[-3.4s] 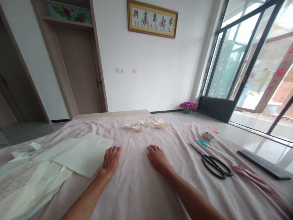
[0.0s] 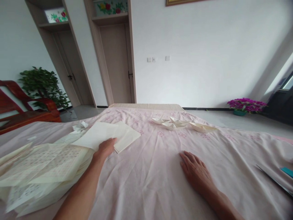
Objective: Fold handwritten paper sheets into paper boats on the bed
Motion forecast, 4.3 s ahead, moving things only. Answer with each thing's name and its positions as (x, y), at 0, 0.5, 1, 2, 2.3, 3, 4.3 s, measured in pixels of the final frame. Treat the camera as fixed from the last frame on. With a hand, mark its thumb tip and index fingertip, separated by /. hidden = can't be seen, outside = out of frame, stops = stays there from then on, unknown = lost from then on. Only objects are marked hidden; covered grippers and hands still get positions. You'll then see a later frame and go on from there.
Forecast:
handwritten paper sheet: (104, 136) (107, 136) (114, 118) (125, 132) (125, 133) (123, 133) (139, 147)
left hand: (113, 144)/(115, 140) (125, 148)/(125, 142) (109, 123)/(109, 122) (115, 150)/(117, 144) (112, 151)/(116, 146) (113, 148)/(113, 150) (125, 152)/(123, 140)

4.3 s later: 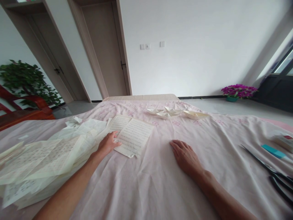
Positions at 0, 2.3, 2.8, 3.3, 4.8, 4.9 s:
handwritten paper sheet: (135, 137) (149, 138) (158, 136) (168, 150) (165, 143) (165, 143)
handwritten paper sheet: (117, 126) (116, 132) stops
left hand: (120, 143)/(118, 132) (143, 134)/(140, 128) (148, 134)/(149, 131) (149, 136)/(152, 139) (152, 143)/(150, 135) (152, 143)/(151, 133)
right hand: (175, 149)/(170, 144) (172, 157)/(162, 154) (178, 137)/(174, 133) (189, 140)/(182, 143) (183, 147)/(178, 138) (181, 144)/(177, 139)

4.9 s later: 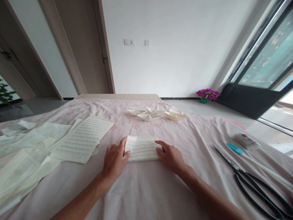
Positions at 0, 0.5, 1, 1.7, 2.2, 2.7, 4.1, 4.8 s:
handwritten paper sheet: (143, 149) (143, 149) (143, 149) (145, 149) (146, 147) (146, 150) (136, 146) (132, 142)
left hand: (127, 151)/(127, 139) (127, 149)/(130, 139) (127, 148)/(131, 141) (136, 151)/(140, 147) (145, 155)/(140, 142) (133, 161)/(135, 147) (134, 149)/(135, 144) (129, 150)/(130, 142)
right hand: (160, 149)/(156, 143) (159, 146)/(156, 143) (159, 146)/(156, 143) (158, 147)/(155, 143) (150, 160)/(144, 152) (165, 172)/(158, 159) (173, 156)/(168, 147) (279, 206)/(265, 194)

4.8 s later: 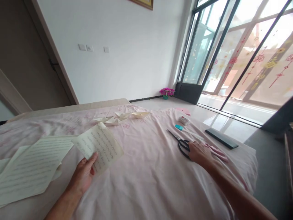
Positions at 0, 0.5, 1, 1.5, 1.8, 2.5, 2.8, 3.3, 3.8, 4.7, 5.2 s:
handwritten paper sheet: (99, 147) (90, 145) (80, 145) (82, 144) (80, 145) (82, 145) (83, 145) (85, 144) (85, 144) (87, 145) (88, 145)
large black scissors: (182, 144) (152, 146) (134, 156) (130, 160) (135, 156) (143, 145) (134, 157) (129, 158) stops
left hand: (96, 155)/(97, 149) (90, 153)/(89, 146) (80, 151)/(75, 143) (84, 151)/(82, 144) (81, 153)/(77, 145) (82, 153)/(78, 145) (82, 152)/(78, 145) (84, 152)/(81, 144) (83, 152)/(82, 145) (87, 151)/(87, 145) (88, 151)/(87, 145)
right hand: (192, 151)/(188, 147) (150, 154)/(148, 151) (137, 167)/(128, 161) (132, 166)/(130, 164) (137, 166)/(130, 161) (150, 148)/(144, 145) (139, 161)/(135, 160) (131, 161)/(130, 159) (131, 163)/(129, 160) (133, 164)/(131, 162) (134, 165)/(132, 164)

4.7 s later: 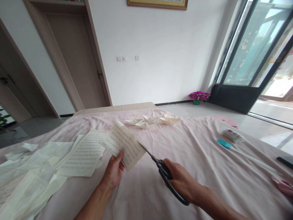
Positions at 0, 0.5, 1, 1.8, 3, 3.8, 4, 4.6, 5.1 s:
handwritten paper sheet: (124, 145) (124, 145) (127, 146) (130, 147) (136, 154) (137, 155) (138, 155) (139, 158) (140, 159)
large black scissors: (164, 170) (163, 171) (162, 168) (161, 167) (161, 165) (160, 163) (159, 164) (158, 162) (157, 159)
left hand: (123, 151)/(123, 145) (124, 151)/(124, 145) (127, 152)/(126, 146) (129, 154)/(129, 147) (133, 158)/(136, 153) (135, 159)/(139, 155) (135, 159)/(140, 156) (137, 161)/(142, 158) (137, 162)/(142, 159)
right hand: (170, 179)/(167, 176) (170, 181)/(168, 180) (169, 179)/(166, 174) (167, 177)/(165, 174) (167, 178)/(164, 172) (164, 174)/(162, 169) (165, 176)/(163, 172) (157, 169)/(160, 168) (157, 167)/(159, 165)

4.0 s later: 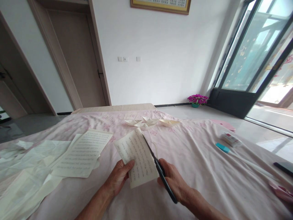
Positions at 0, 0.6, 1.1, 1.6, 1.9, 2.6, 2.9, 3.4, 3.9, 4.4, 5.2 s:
handwritten paper sheet: (137, 157) (138, 159) (139, 161) (135, 155) (117, 146) (111, 144) (109, 144) (107, 143) (108, 143) (112, 143) (122, 143)
large black scissors: (159, 167) (157, 164) (157, 162) (161, 160) (175, 157) (204, 152) (207, 156) stops
thin paper strip: hidden hidden hidden hidden (138, 157) (138, 157) (138, 157) (136, 150) (184, 145) stops
left hand: (134, 161)/(139, 158) (136, 163)/(141, 160) (136, 164)/(141, 160) (132, 159)/(135, 154) (119, 152)/(118, 145) (114, 149)/(112, 144) (112, 148)/(111, 144) (111, 149)/(109, 144) (113, 148)/(111, 144) (116, 148)/(115, 143) (119, 148)/(122, 145)
right hand: (164, 179)/(162, 175) (157, 172)/(159, 171) (157, 170)/(158, 168) (161, 172)/(156, 164) (177, 165)/(173, 159) (204, 156)/(210, 154) (207, 153)/(208, 152) (134, 177)/(132, 159) (138, 161)/(138, 148) (166, 142)/(167, 137) (169, 141)/(168, 139)

